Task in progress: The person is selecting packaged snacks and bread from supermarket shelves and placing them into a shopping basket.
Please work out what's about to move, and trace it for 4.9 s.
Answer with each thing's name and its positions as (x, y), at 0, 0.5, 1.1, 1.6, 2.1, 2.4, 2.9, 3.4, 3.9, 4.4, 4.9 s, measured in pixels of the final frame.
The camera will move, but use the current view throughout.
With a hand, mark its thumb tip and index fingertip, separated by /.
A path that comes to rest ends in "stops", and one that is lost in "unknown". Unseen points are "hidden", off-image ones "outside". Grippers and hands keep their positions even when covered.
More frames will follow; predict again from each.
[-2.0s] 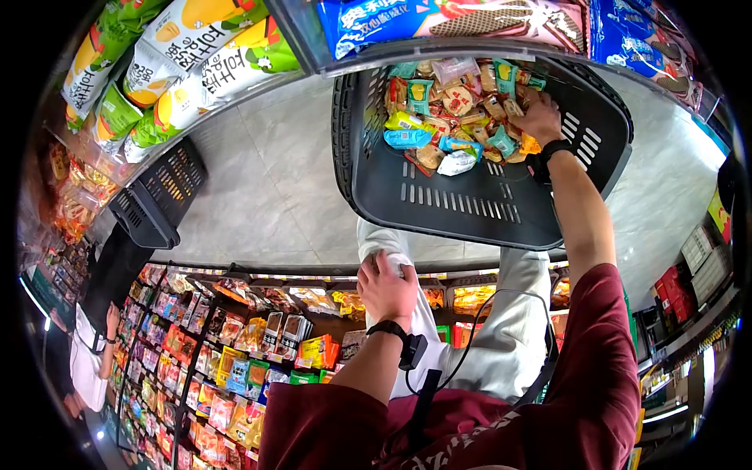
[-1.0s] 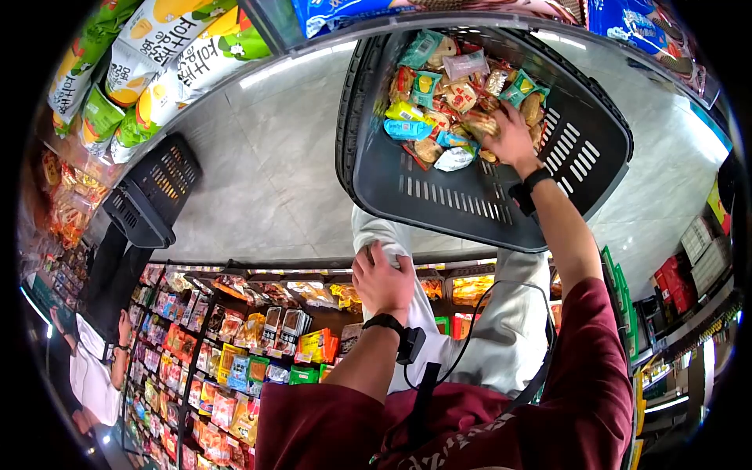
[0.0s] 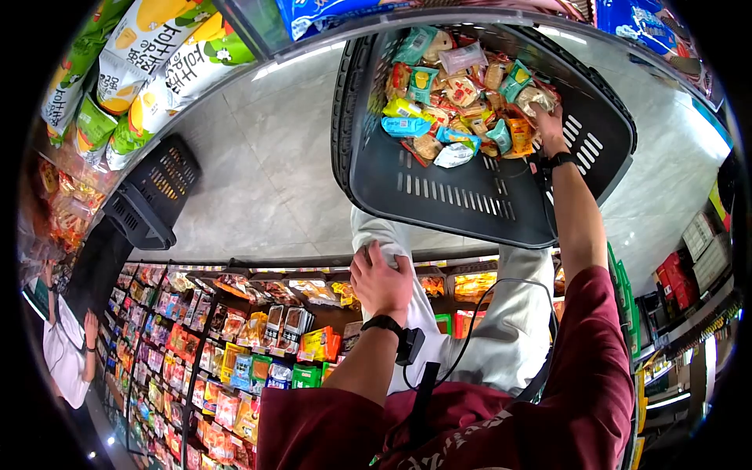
bunch of wrapped rice cracker packets: (535, 101) (501, 92) (502, 74) (501, 80) (508, 89) (468, 72) (473, 63) (484, 69) (476, 59) (498, 83) (558, 393)
right hand: (525, 99)/(540, 99) (486, 95)/(510, 92) (496, 66)/(485, 67) (500, 72)/(487, 73) (497, 91)/(504, 79) (453, 78)/(481, 53) (463, 67)/(471, 58) (474, 70)/(490, 66) (466, 60)/(492, 65) (496, 81)/(483, 78) (556, 425)/(540, 372)

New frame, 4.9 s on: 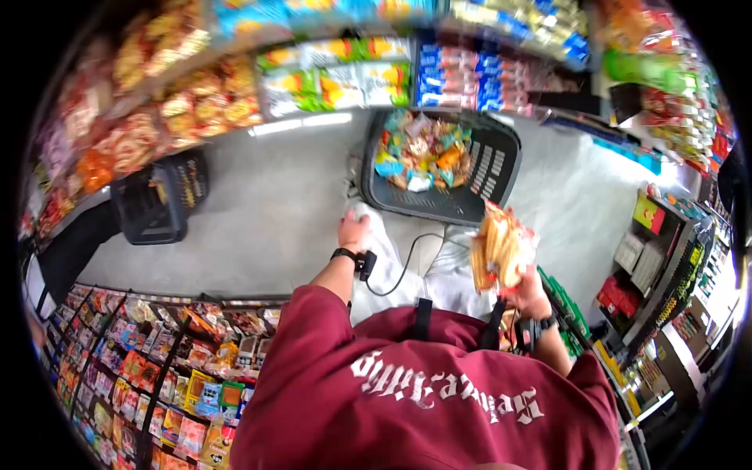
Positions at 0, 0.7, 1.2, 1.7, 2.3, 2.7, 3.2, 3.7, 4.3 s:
bunch of wrapped rice cracker packets: (502, 249) (452, 360) (418, 358) (317, 320) (246, 258) (272, 67) outside outside (247, 51)
small yellow and red snack packet: hidden hidden hidden hidden (177, 294) (176, 117) (181, 30) (171, 27) (171, 27)
small yellow and red snack packet: hidden hidden hidden hidden hidden hidden hidden outside (98, 53)
left hand: (366, 218)/(354, 211) (414, 371)/(415, 340) (383, 378)/(376, 356) (276, 347)/(271, 321) (190, 272)/(186, 243) (162, 106)/(173, 120) (206, 20)/(202, 63) outside (149, 63)/(154, 47)
right hand: (511, 263)/(488, 249) (448, 379)/(434, 338) (418, 371)/(401, 336) (318, 343)/(310, 298) (243, 286)/(248, 243) (262, 111)/(269, 74) outside outside (223, 97)/(250, 24)

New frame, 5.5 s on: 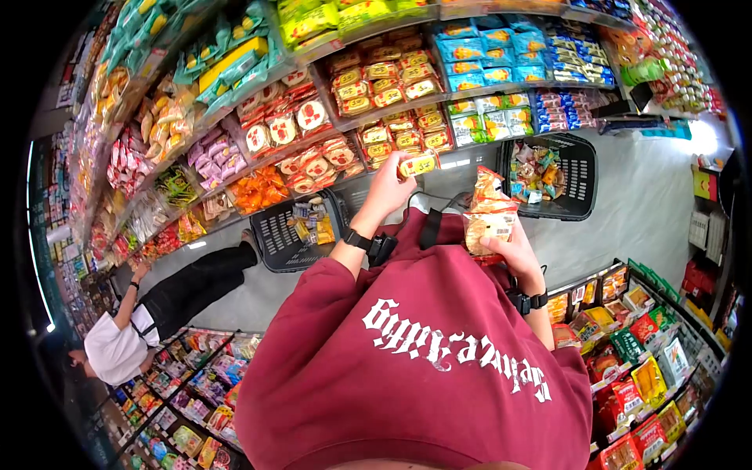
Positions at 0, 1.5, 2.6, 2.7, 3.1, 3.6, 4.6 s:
bunch of wrapped rice cracker packets: (490, 217) (457, 163) (452, 177) (445, 176) (442, 168) (435, 158) (444, 163)
small yellow and red snack packet: (417, 164) (342, 68) (341, 74) (341, 74) (341, 74) hidden hidden
small yellow and red snack packet: hidden hidden (440, 133) (429, 130) (382, 81) (349, 64) (337, 68)
left hand: (412, 176)/(406, 155) (350, 70)/(344, 62) (418, 116)/(427, 103) (434, 134)/(449, 124) (380, 79)/(383, 77) (358, 84)/(353, 62) (409, 111)/(418, 99)
right hand: (479, 239)/(487, 197) (441, 179)/(459, 143) (436, 198)/(455, 157) (430, 198)/(447, 153) (425, 188)/(443, 148) (420, 175)/(437, 135) (431, 176)/(438, 147)

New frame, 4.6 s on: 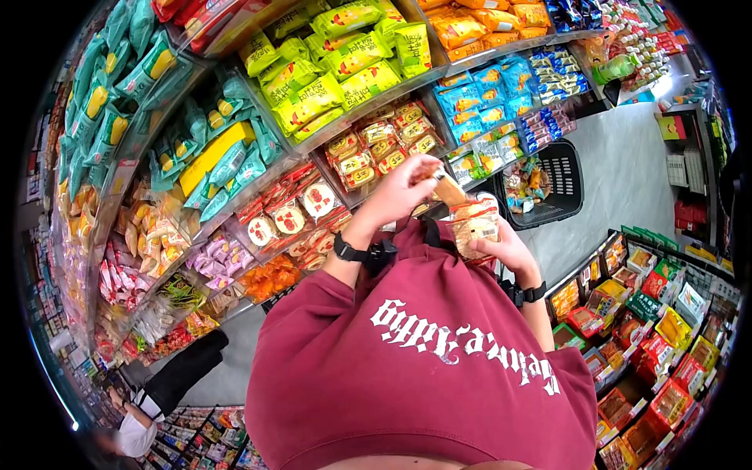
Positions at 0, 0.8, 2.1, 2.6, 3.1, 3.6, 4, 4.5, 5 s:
bunch of wrapped rice cracker packets: (475, 226) (486, 232) (482, 233) (501, 215) (512, 203) (513, 206) (515, 210) (508, 209) (482, 210)
small yellow and red snack packet: (449, 190) (396, 112) (394, 110) (374, 125) (374, 125) hidden hidden hidden hidden
small yellow and red snack packet: hidden hidden hidden hidden (471, 204) (421, 138) (424, 149) stops
left hand: (432, 182)/(435, 166) (392, 118)/(393, 104) (396, 118)/(385, 97) (450, 196)/(451, 186) (462, 214)/(465, 204) (415, 156)/(410, 135) (423, 167)/(420, 152) (444, 184)/(442, 160) (456, 205)/(457, 195)
right hand: (467, 243)/(462, 209) (478, 244)/(475, 217) (473, 244)/(471, 219) (491, 221)/(488, 201) (509, 202)/(498, 184) (507, 206)/(497, 192) (510, 209)/(500, 196) (501, 211)/(494, 197) (480, 213)/(475, 202)

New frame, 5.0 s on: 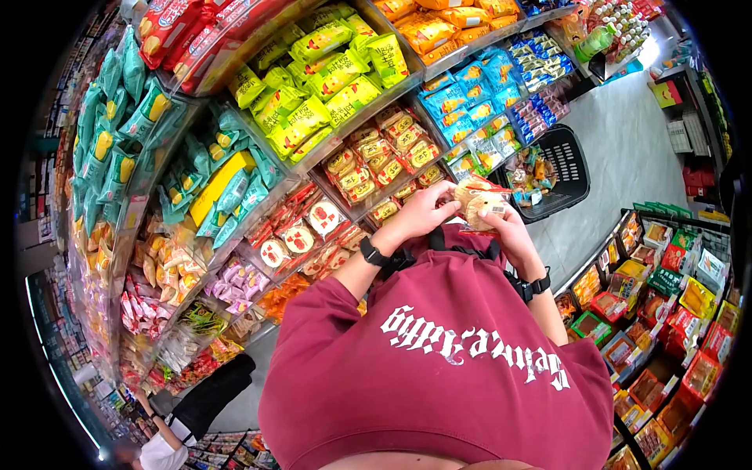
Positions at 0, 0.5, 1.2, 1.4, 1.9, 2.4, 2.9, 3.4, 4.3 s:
bunch of wrapped rice cracker packets: (482, 206) (482, 207) (469, 204) (465, 201) hidden hidden hidden hidden hidden
round rice cracker packet: hidden hidden hidden hidden (333, 196) (362, 255) (361, 244) hidden hidden
round rice cracker packet: hidden hidden hidden hidden (470, 210) (459, 203) (463, 195) (462, 200) (312, 219)
left hand: (455, 204)/(455, 194) (456, 206)/(453, 195) (448, 203)/(444, 202) (442, 199)/(438, 197) (335, 212)/(326, 202) (353, 265)/(356, 256) (354, 249)/(356, 250) (370, 219)/(376, 219) (320, 229)/(307, 236)
right hand: (480, 209)/(473, 198) (479, 206)/(470, 199) (465, 221)/(467, 202) (468, 220)/(467, 204) (466, 218)/(461, 206) (456, 211)/(451, 200) (461, 203)/(456, 191) (466, 216)/(460, 201) (468, 213)/(463, 206)

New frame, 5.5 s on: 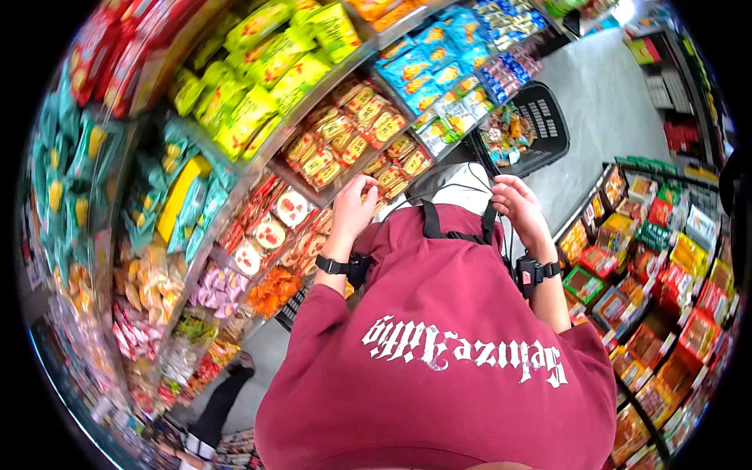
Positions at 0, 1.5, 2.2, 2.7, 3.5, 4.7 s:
left hand: (374, 187)/(373, 183) (413, 245)/(402, 252) (468, 145)/(465, 147) (474, 188)/(453, 182) (479, 187)/(464, 174) (472, 188)/(457, 176)
right hand: (497, 186)/(491, 179) (544, 264)/(541, 265) (572, 198)/(569, 198) (545, 170)/(544, 172) (506, 164)/(496, 153) (507, 173)/(497, 167)

